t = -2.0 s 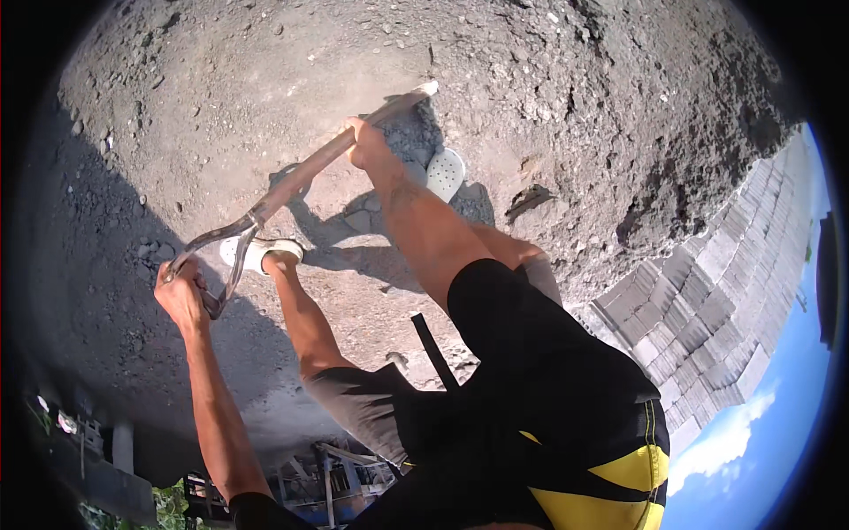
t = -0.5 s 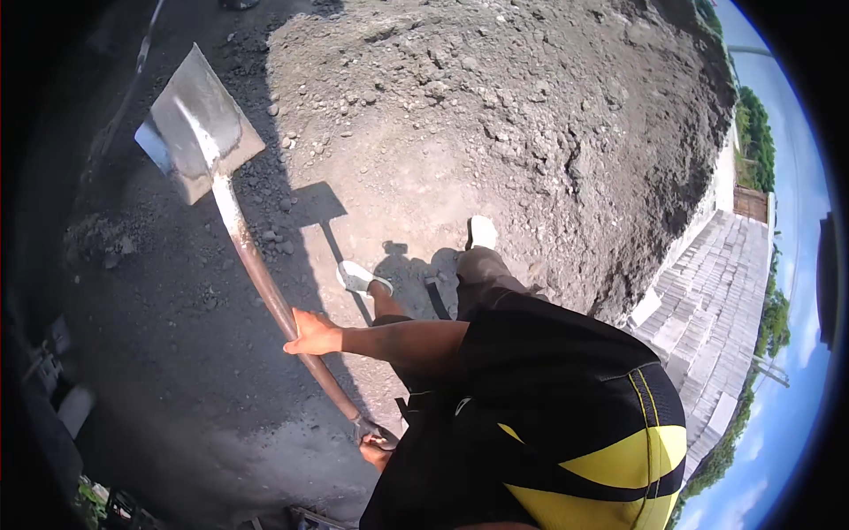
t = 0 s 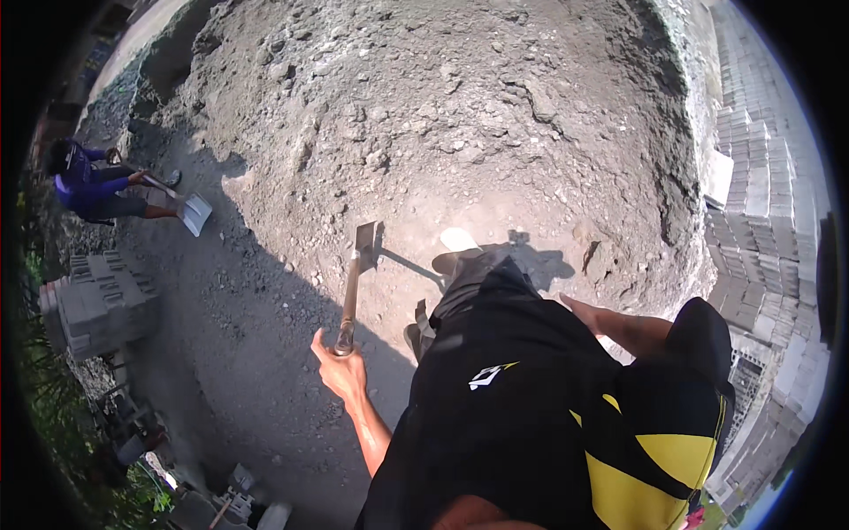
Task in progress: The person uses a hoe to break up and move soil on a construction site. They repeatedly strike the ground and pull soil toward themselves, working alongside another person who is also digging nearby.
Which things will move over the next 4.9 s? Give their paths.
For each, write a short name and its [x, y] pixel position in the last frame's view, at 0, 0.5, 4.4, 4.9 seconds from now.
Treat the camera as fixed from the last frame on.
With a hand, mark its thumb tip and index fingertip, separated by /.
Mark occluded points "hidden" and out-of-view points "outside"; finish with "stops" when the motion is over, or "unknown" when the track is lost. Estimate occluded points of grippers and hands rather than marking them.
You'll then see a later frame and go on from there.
metal shovel with D-handle: [352, 291] [377, 233] [338, 276] [336, 300]
left hand: [346, 349]/[327, 339] [347, 253]/[335, 239] [297, 322]/[288, 316] [360, 328]/[339, 324]
right hand: [557, 287]/[553, 307] [564, 275]/[531, 286] unknown

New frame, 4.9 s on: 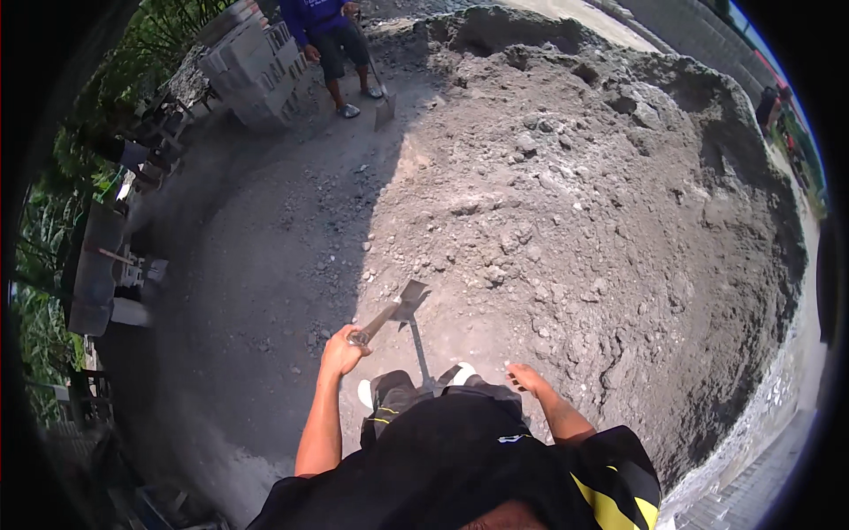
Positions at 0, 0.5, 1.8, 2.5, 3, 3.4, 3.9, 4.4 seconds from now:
metal shovel with D-handle: [382, 318] [371, 323] [396, 321] [327, 334] [392, 319] [441, 321] [390, 365] [302, 329]
left hand: [371, 350]/[363, 329] [375, 371]/[374, 349] [350, 389]/[347, 393] [294, 455]/[293, 456] [309, 352]/[306, 351] [375, 363]/[370, 361] [348, 454]/[343, 457] [300, 440]/[301, 443]
right hand: [507, 364]/[505, 372] [383, 329]/[391, 345] [405, 319]/[406, 321] [313, 346]/[320, 342] [399, 319]/[399, 322] [454, 314]/[453, 315] [401, 351]/[404, 352] [304, 326]/[308, 322]

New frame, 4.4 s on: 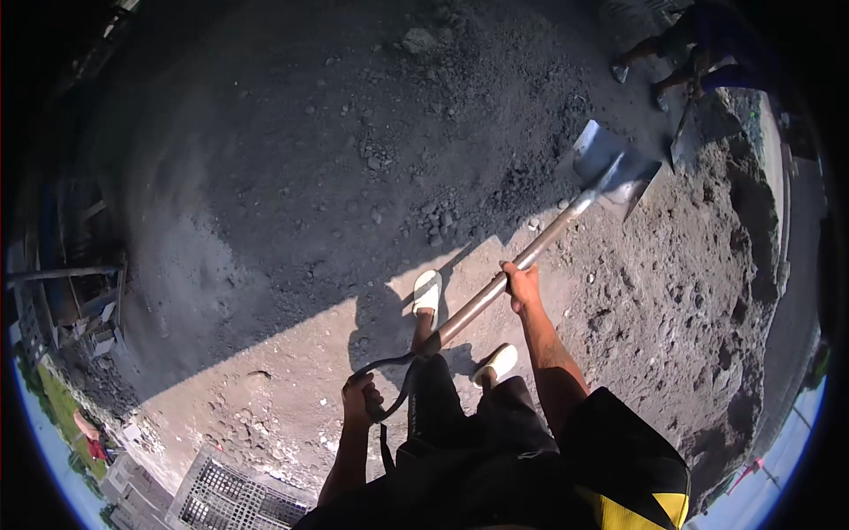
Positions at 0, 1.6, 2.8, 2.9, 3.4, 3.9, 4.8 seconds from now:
metal shovel with D-handle: [509, 274] [503, 363] [536, 365] [528, 369] [487, 379] [368, 308] [517, 392]
left hand: [375, 377]/[370, 376] [419, 355]/[413, 350] [529, 326]/[527, 326] [519, 334]/[518, 333] [418, 339]/[415, 335] [261, 430]/[263, 436] [519, 359]/[518, 357]
right hand: [505, 262]/[511, 262] [498, 361]/[499, 360] [531, 358]/[530, 359] [526, 364]/[526, 365] [489, 373]/[488, 371] [360, 340]/[379, 333] [514, 385]/[512, 385]

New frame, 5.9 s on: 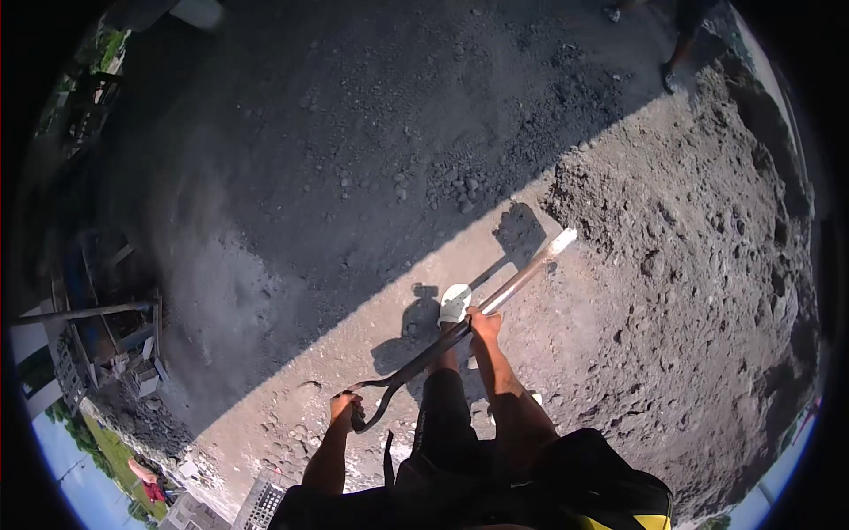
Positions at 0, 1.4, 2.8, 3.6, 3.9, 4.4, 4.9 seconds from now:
metal shovel with D-handle: [478, 314] [543, 359] [505, 227] [638, 416] [662, 355] [557, 259] [623, 288]
left hand: [360, 396]/[361, 396] [566, 307]/[569, 305] [278, 336]/[274, 326] [596, 387]/[596, 374] [610, 359]/[608, 348] [499, 271]/[501, 272] [560, 316]/[559, 313]
right hand: [473, 307]/[477, 309] [541, 344]/[536, 343] [462, 296]/[477, 281] [641, 396]/[629, 393] [654, 339]/[651, 343] [549, 249]/[547, 253] [603, 280]/[601, 281]

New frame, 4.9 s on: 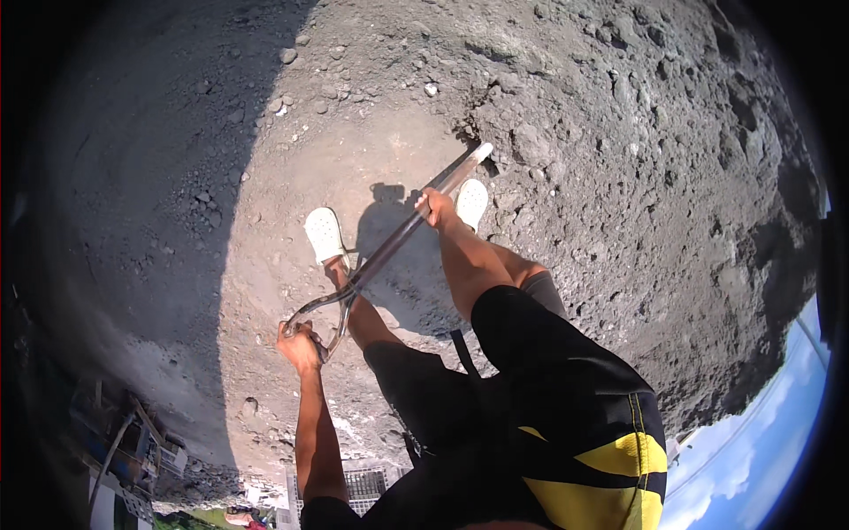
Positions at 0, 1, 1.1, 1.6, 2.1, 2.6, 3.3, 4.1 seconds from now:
metal shovel with D-handle: [422, 213] [85, 348] [128, 365] [236, 340] [437, 196] [423, 258] [101, 293] [266, 301]
left hand: [300, 338]/[295, 337] [189, 511]/[197, 517] [202, 524]/[206, 525] [190, 502]/[183, 496] [325, 221]/[319, 222] [297, 357]/[290, 362] [231, 437]/[232, 440] [135, 409]/[130, 400]
right hand: [407, 201]/[404, 204] [97, 280]/[106, 271] [144, 290]/[151, 287] [223, 329]/[227, 331] [450, 183]/[449, 183] [418, 237]/[417, 236] [101, 261]/[111, 229] [276, 286]/[278, 288]

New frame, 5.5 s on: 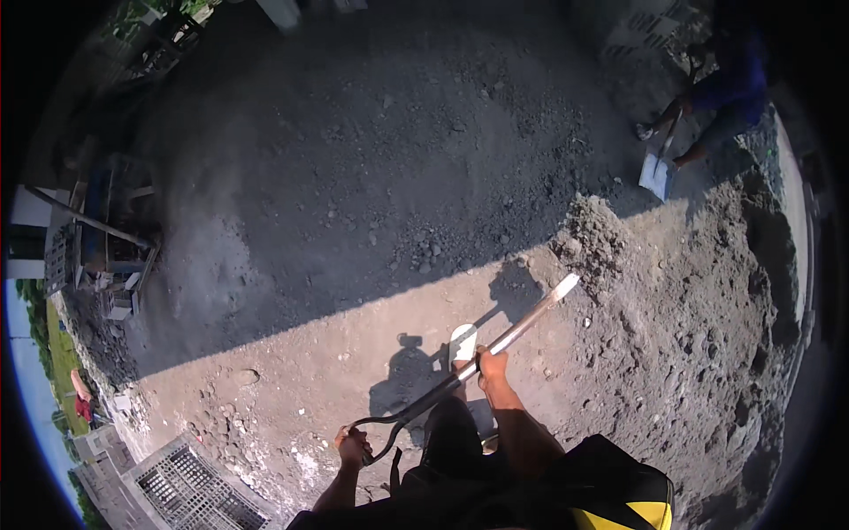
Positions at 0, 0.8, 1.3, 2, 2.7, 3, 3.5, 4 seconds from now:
metal shovel with D-handle: [480, 359] [473, 352] [529, 410] [493, 427] [498, 273] [484, 291] [494, 366] [511, 445]
left hand: [368, 428]/[364, 426] [368, 361]/[355, 357] [528, 372]/[529, 368] [426, 370]/[425, 366] [398, 402]/[396, 403] [369, 420]/[364, 423] [436, 332]/[436, 322] [532, 405]/[532, 402]
right hand: [486, 343]/[490, 345] [473, 332]/[469, 339] [529, 404]/[525, 402] [494, 421]/[493, 419] [472, 278]/[484, 273] [458, 297]/[467, 295] [486, 341]/[481, 341] [510, 429]/[507, 426]

